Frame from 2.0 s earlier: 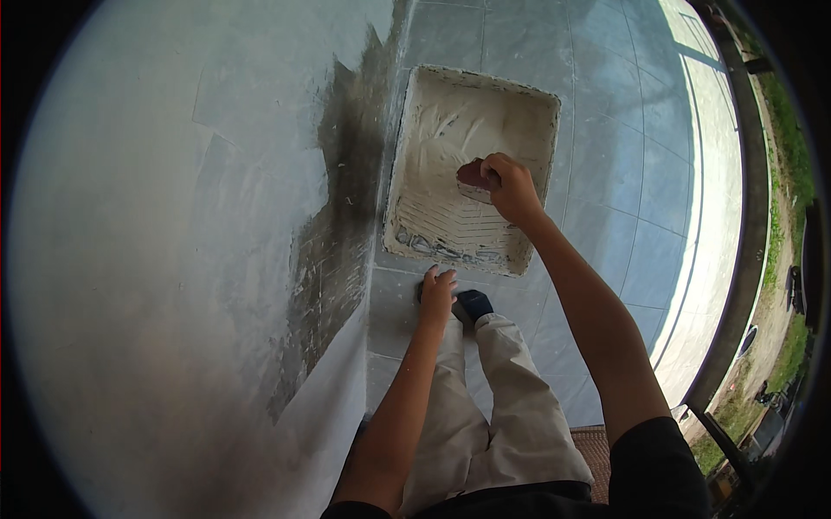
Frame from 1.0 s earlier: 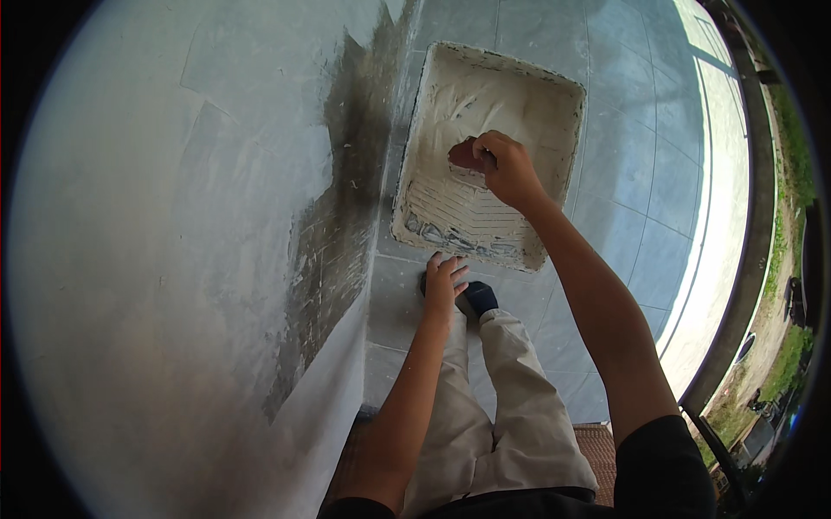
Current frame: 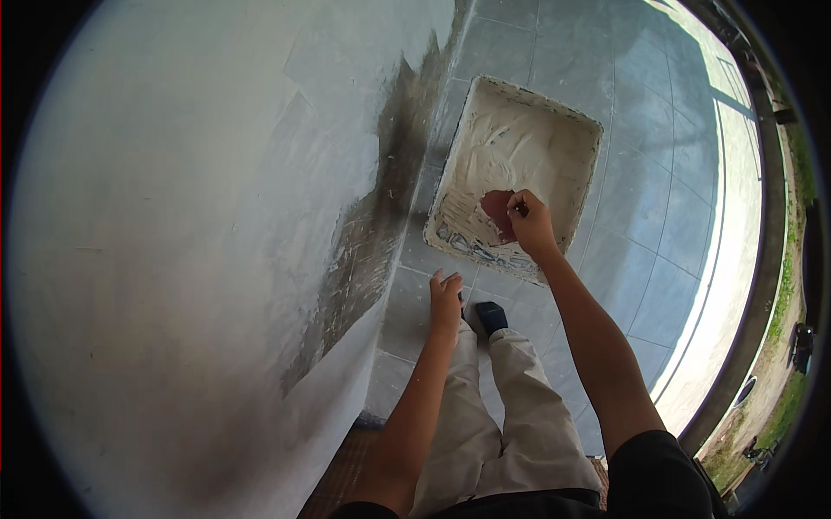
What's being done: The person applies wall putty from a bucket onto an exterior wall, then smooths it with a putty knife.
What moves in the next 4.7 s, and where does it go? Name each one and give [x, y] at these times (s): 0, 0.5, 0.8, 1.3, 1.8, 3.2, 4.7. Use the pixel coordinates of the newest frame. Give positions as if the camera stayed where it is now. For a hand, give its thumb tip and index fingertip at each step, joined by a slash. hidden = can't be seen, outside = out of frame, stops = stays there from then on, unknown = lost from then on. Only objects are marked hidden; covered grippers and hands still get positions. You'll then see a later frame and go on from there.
red plastic putty scraper: [497, 214] [475, 214] [433, 196] hidden hidden hidden hidden
left hand: [455, 276]/[441, 270] [415, 270]/[379, 247] [354, 296]/[299, 268] unknown
right hand: [509, 212]/[509, 207] [491, 212]/[504, 190] [462, 208]/[447, 171] unknown

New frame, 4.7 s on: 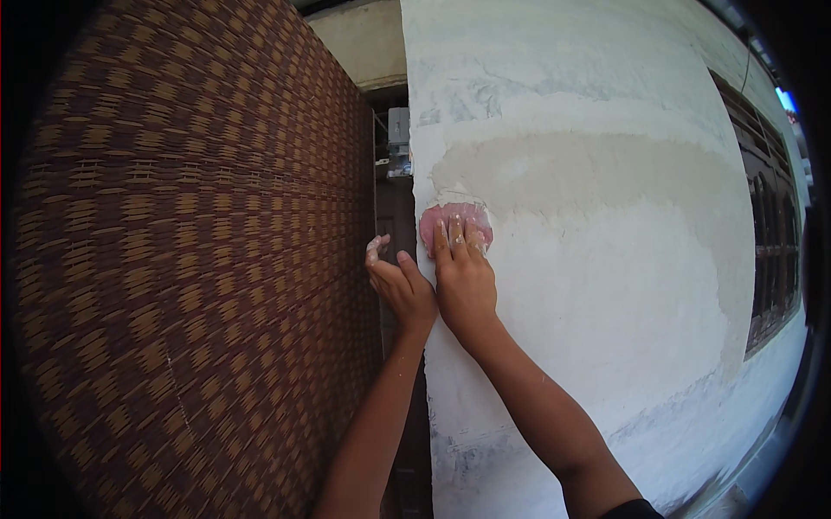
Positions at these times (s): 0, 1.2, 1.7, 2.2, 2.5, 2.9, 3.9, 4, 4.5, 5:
red plastic putty scraper: [454, 227] [467, 146] [477, 138] [464, 176] [473, 184] [499, 132] [462, 174] [477, 172] [465, 195] [464, 149]
left hand: [403, 251]/[379, 237] [452, 281]/[413, 255] [454, 282]/[414, 255] [449, 283]/[411, 257] stops
right hand: [438, 259]/[443, 224] [478, 149]/[461, 110] [479, 148]/[467, 108] [482, 171]/[462, 126] [484, 182]/[465, 139] [497, 144]/[491, 102] [491, 167]/[481, 125] [493, 174]/[481, 132] [490, 181]/[474, 139] [473, 158]/[465, 118]

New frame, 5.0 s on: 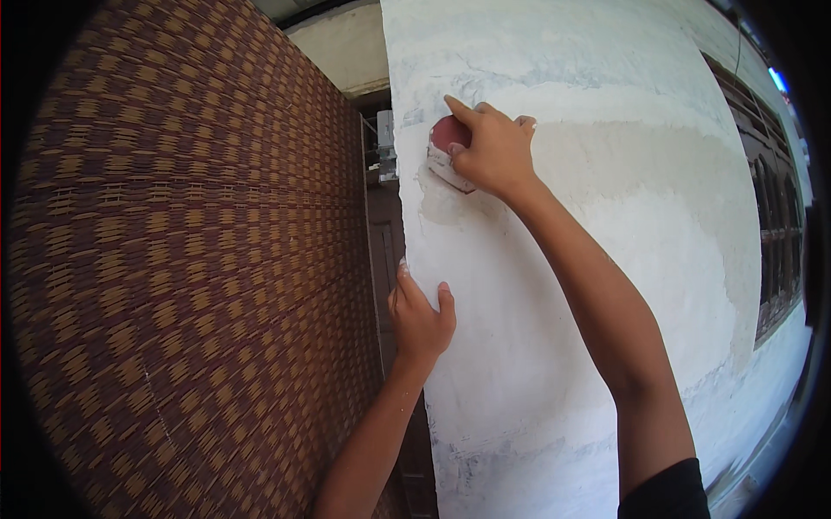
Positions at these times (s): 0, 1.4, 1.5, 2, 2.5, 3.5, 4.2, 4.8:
red plastic putty scraper: [451, 148] [467, 159] [495, 125] [540, 116] [639, 205] hidden hidden hidden
left hand: [439, 289]/[403, 261] [438, 290]/[402, 263] [440, 290]/[404, 262] [440, 292]/[405, 262] [589, 304]/[581, 267] unknown
right hand: [460, 156]/[450, 115] [480, 161]/[473, 118] [498, 131]/[493, 89] [553, 115]/[559, 72] [655, 201]/[659, 163] unknown

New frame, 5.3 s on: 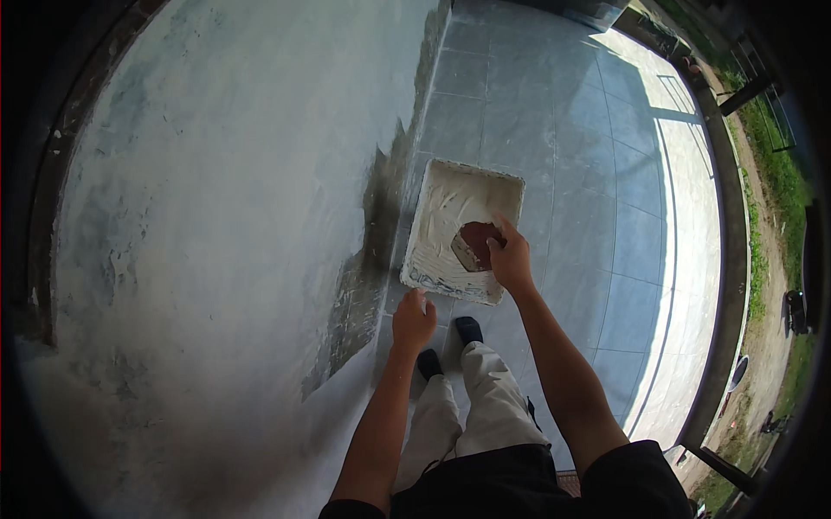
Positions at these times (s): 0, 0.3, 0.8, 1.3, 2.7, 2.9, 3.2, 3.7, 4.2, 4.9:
red plastic putty scraper: [476, 247] [465, 236] [450, 235] [452, 236] [445, 252] [455, 237] [439, 233] [447, 248] [447, 252] [343, 198]
left hand: [428, 304]/[421, 293] [430, 308]/[417, 297] [437, 308]/[419, 306] [439, 300]/[420, 302] [441, 300]/[423, 302] [438, 300]/[422, 302] [440, 301]/[423, 301] [438, 301]/[422, 302] [414, 292]/[393, 285] [306, 274]/[262, 246]
right hand: [491, 241]/[491, 215] [475, 230]/[470, 215] [459, 231]/[450, 219] [462, 233]/[453, 219] [456, 243]/[446, 228] [465, 232]/[456, 216] [449, 229]/[438, 214] [455, 243]/[448, 227] [456, 247]/[453, 239] [371, 208]/[357, 185]

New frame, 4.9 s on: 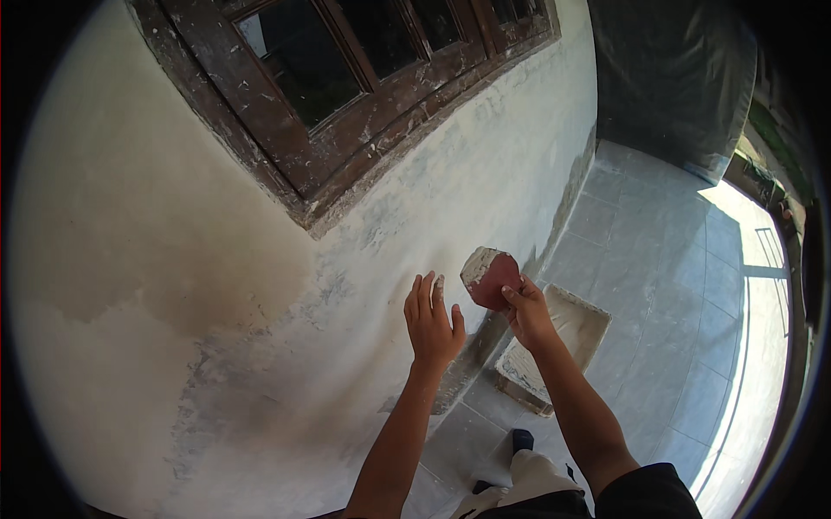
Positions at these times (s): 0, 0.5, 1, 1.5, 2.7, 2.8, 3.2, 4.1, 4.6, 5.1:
red plastic putty scraper: [491, 278] [342, 296] [148, 354] [63, 399] hidden hidden hidden hidden hidden hidden
left hand: [454, 309]/[439, 281] [304, 350]/[269, 323] unknown
right hand: [504, 289]/[501, 273] [367, 309]/[356, 285] [165, 365]/[151, 335] [71, 404]/[62, 384] unknown

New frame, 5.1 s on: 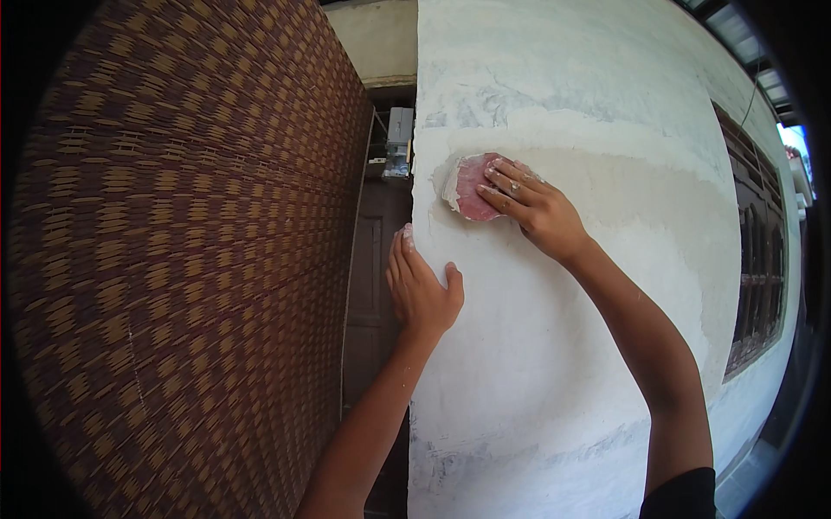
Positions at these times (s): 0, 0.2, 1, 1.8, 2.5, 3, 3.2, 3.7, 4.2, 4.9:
red plastic putty scraper: [476, 187] [487, 184] [520, 157] [522, 171] [504, 135] [500, 138] [521, 125] [463, 139] [531, 131] [535, 136]
left hand: [445, 267]/[406, 227] [446, 260]/[411, 219] [449, 242]/[414, 199] [452, 242]/[419, 200] [455, 232]/[425, 192] [454, 233]/[424, 192] unknown
right hand: [509, 209]/[484, 187] [518, 207]/[494, 184] [552, 180]/[529, 153] [546, 190]/[534, 146] [520, 132]/[521, 107] [520, 125]/[523, 114] [520, 120]/[523, 108] [488, 135]/[487, 105] [535, 131]/[541, 103] [545, 133]/[551, 107]

